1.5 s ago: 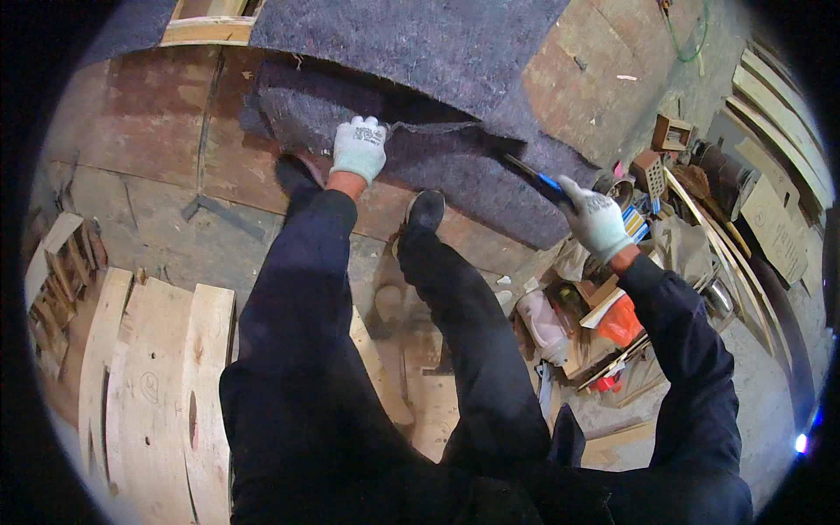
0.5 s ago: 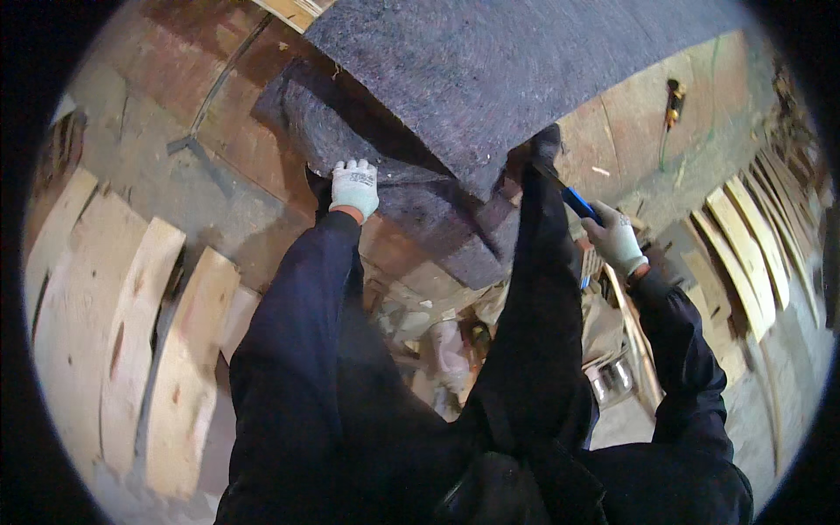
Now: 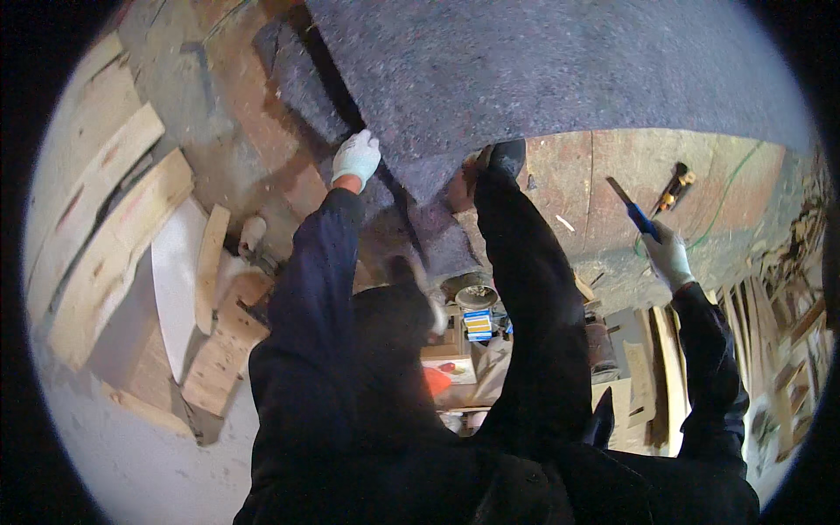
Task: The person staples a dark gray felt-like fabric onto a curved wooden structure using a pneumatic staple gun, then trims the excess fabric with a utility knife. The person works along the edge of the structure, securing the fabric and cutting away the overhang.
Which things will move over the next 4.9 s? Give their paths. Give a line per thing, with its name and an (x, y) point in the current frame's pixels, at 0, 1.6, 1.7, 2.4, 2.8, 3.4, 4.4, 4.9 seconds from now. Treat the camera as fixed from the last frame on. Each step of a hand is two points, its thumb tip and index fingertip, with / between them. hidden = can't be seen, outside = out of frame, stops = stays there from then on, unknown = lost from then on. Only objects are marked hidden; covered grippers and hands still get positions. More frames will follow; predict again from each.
blue-handled utility knife: (635, 214) (419, 171) (417, 170) (411, 155) (402, 160) (404, 156) (422, 148) (416, 150)
dark gray felt fabric overhang: (381, 184) (364, 198) (365, 198) (371, 201) (374, 201) (377, 204) stops
left hand: (376, 139)/(369, 138) (400, 159)/(392, 152) (401, 159)/(393, 152) (401, 156)/(391, 149) (404, 156)/(395, 150) (401, 154)/(393, 153) (398, 159)/(394, 155) (407, 160)/(401, 154)
right hand: (643, 234)/(645, 232) (448, 187)/(427, 160) (444, 185)/(423, 159) (443, 159)/(413, 147) (432, 164)/(404, 150) (429, 160)/(410, 147) (441, 153)/(424, 138) (433, 153)/(417, 141)

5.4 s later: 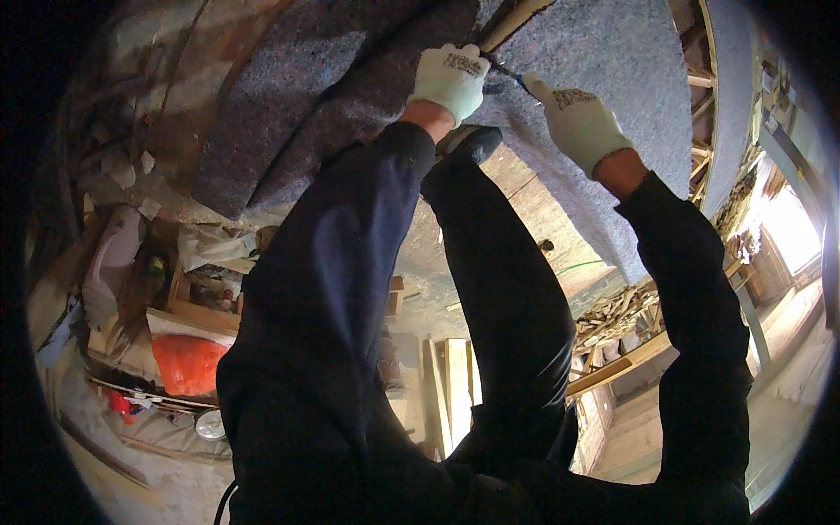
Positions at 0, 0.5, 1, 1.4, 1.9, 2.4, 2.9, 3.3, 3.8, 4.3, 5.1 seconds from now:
blue-handled utility knife: (521, 81) (516, 80) (512, 78) (525, 93) (538, 109) (553, 128) (542, 119) (544, 126) (572, 162) (585, 184) (592, 198)
dark gray felt fabric overhang: (374, 85) (376, 85) (374, 91) (372, 88) (369, 89) (378, 81) (424, 103) (436, 109) (456, 120) (555, 194) (569, 208)
left hand: (480, 77)/(478, 69) (477, 79)/(478, 71) (475, 79)/(476, 74) (474, 79)/(475, 75) (471, 84)/(471, 80) (467, 92)/(469, 82) (517, 132)/(512, 118) (511, 128)/(510, 118) (520, 151)/(522, 134) (522, 173)/(522, 163) (542, 183)/(546, 174)
right hand: (549, 115)/(530, 77) (542, 104)/(525, 72) (537, 109)/(518, 74) (555, 116)/(532, 87) (565, 134)/(545, 101) (585, 160)/(563, 126) (574, 144)/(549, 116) (576, 152)/(554, 124) (590, 186)/(580, 159) (603, 199)/(586, 178) (607, 213)/(596, 196)

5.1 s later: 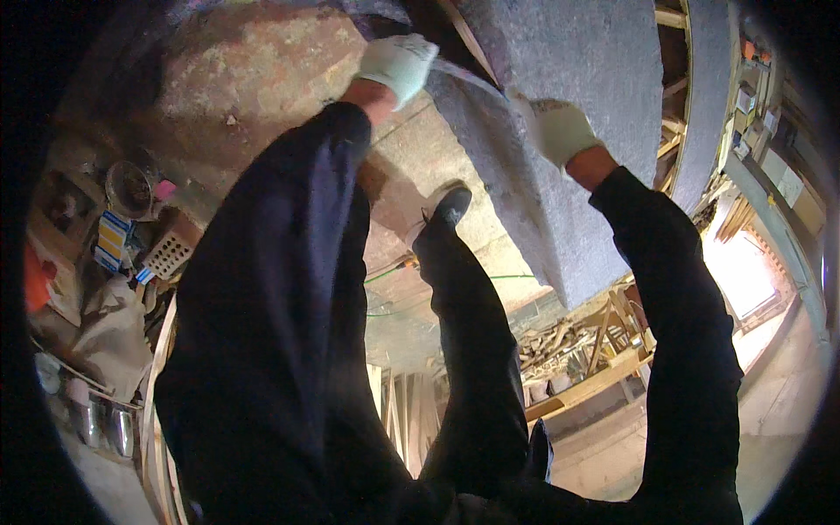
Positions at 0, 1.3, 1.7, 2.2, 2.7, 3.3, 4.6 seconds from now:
blue-handled utility knife: (507, 94) (516, 123) (534, 168) (537, 172) (549, 184) (544, 194) (553, 216)
dark gray felt fabric overhang: (466, 112) (503, 160) (501, 177) (517, 198) (517, 202) (515, 210) (526, 226)
left hand: (417, 60)/(427, 52) (474, 106)/(475, 96) (445, 117)/(453, 104) (496, 150)/(501, 141) (509, 160)/(509, 144) (487, 158)/(496, 151) (499, 192)/(505, 185)
right hand: (535, 122)/(513, 91) (541, 141)/(521, 115) (554, 182)/(537, 158) (558, 191)/(542, 168) (566, 198)/(552, 177) (562, 209)/(550, 186) (570, 235)/(560, 212)

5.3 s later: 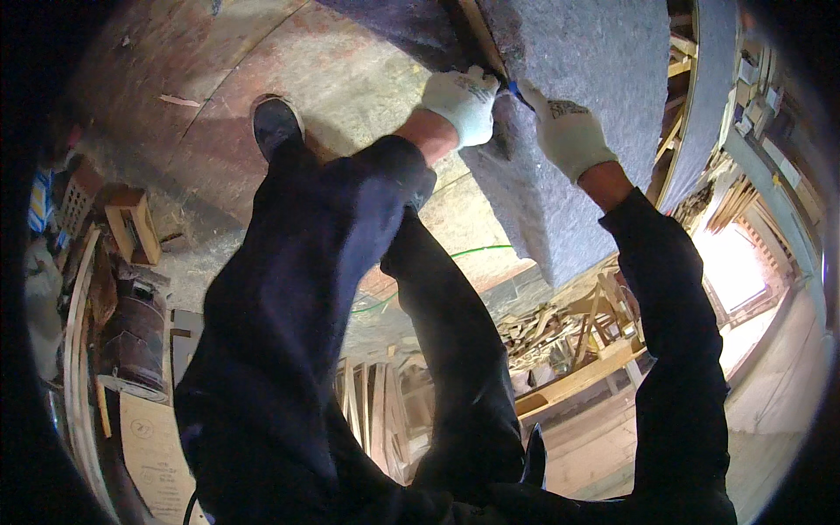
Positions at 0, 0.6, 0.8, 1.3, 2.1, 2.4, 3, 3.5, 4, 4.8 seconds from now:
blue-handled utility knife: (513, 89) (529, 117) (528, 116) (540, 137) (528, 129) (552, 166) (539, 154) (550, 197) (548, 194) (555, 228)
dark gray felt fabric overhang: (499, 155) (491, 148) (490, 147) (497, 154) (496, 163) (507, 175) (505, 183) (516, 198) (525, 216) (523, 223)
left hand: (486, 103)/(486, 85) (467, 86)/(470, 85) (462, 93)/(465, 93) (449, 101)/(451, 99) (480, 115)/(478, 114) (467, 136)/(467, 131) (509, 142)/(495, 127) (480, 166)/(467, 151) (517, 190)/(514, 177) (489, 197)/(487, 184)
right hand: (543, 114)/(523, 80) (556, 141)/(539, 106) (556, 142)/(538, 109) (566, 164)/(549, 132) (551, 152)/(537, 123) (569, 190)/(561, 161) (560, 172)/(549, 148) (566, 215)/(555, 191) (565, 213)/(558, 191) (568, 245)/(564, 226)

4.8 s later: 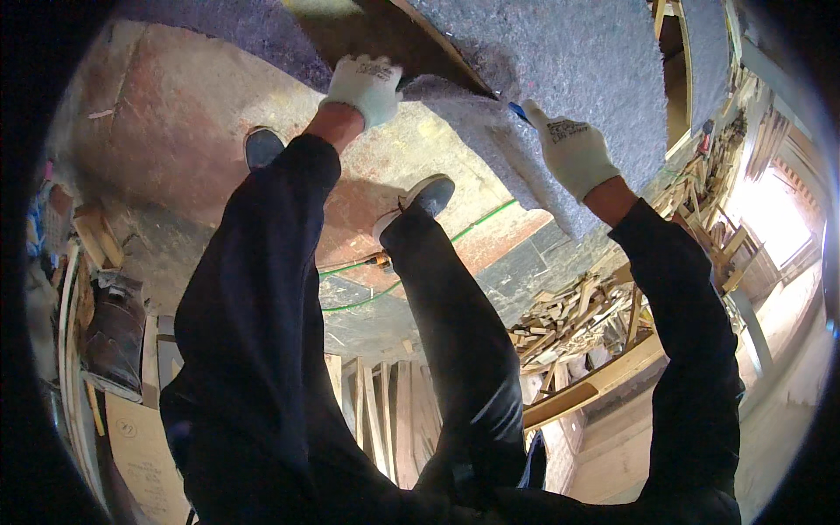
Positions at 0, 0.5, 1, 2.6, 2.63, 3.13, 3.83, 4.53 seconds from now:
blue-handled utility knife: (517, 110) (505, 106) (529, 131) (537, 148) (537, 147) (577, 178) (560, 165) (557, 168)
dark gray felt fabric overhang: (470, 121) (482, 135) (498, 148) (506, 166) (506, 165) (526, 185) (509, 182) (522, 188)
left hand: (398, 92)/(394, 78) (450, 106)/(442, 102) (468, 129)/(456, 117) (473, 142)/(472, 138) (475, 142)/(472, 137) (523, 161)/(510, 134) (515, 151)/(503, 132) (509, 159)/(501, 142)
right hand: (550, 136)/(530, 102) (534, 132)/(521, 103) (550, 152)/(539, 124) (562, 164)/(546, 139) (561, 162)/(546, 138) (598, 207)/(593, 176) (578, 182)/(571, 156) (577, 187)/(579, 178)

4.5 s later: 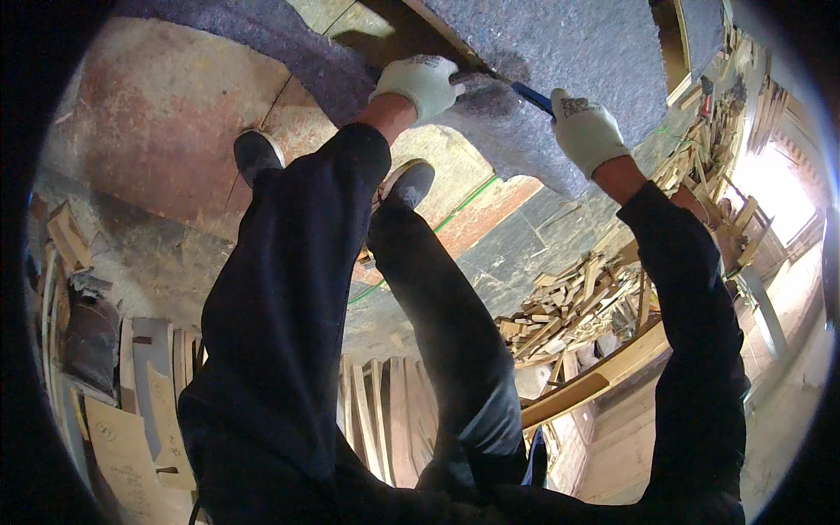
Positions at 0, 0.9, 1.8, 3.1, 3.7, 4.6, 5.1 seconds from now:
blue-handled utility knife: (528, 93) (527, 101) (539, 110) (538, 118) (548, 127) (557, 139) (566, 148)
dark gray felt fabric overhang: (483, 121) (500, 132) (513, 139) (514, 154) (537, 156) stops
left hand: (459, 84)/(449, 68) (480, 96)/(465, 86) (475, 121)/(460, 105) (496, 123)/(488, 114) (525, 139)/(502, 126) (514, 140)/(501, 132) (503, 149)/(502, 146)
right hand: (558, 115)/(559, 104) (545, 114)/(545, 99) (565, 128)/(567, 118) (562, 128)/(563, 122) (571, 145)/(575, 129) (583, 154)/(583, 150) (587, 165)/(591, 153)

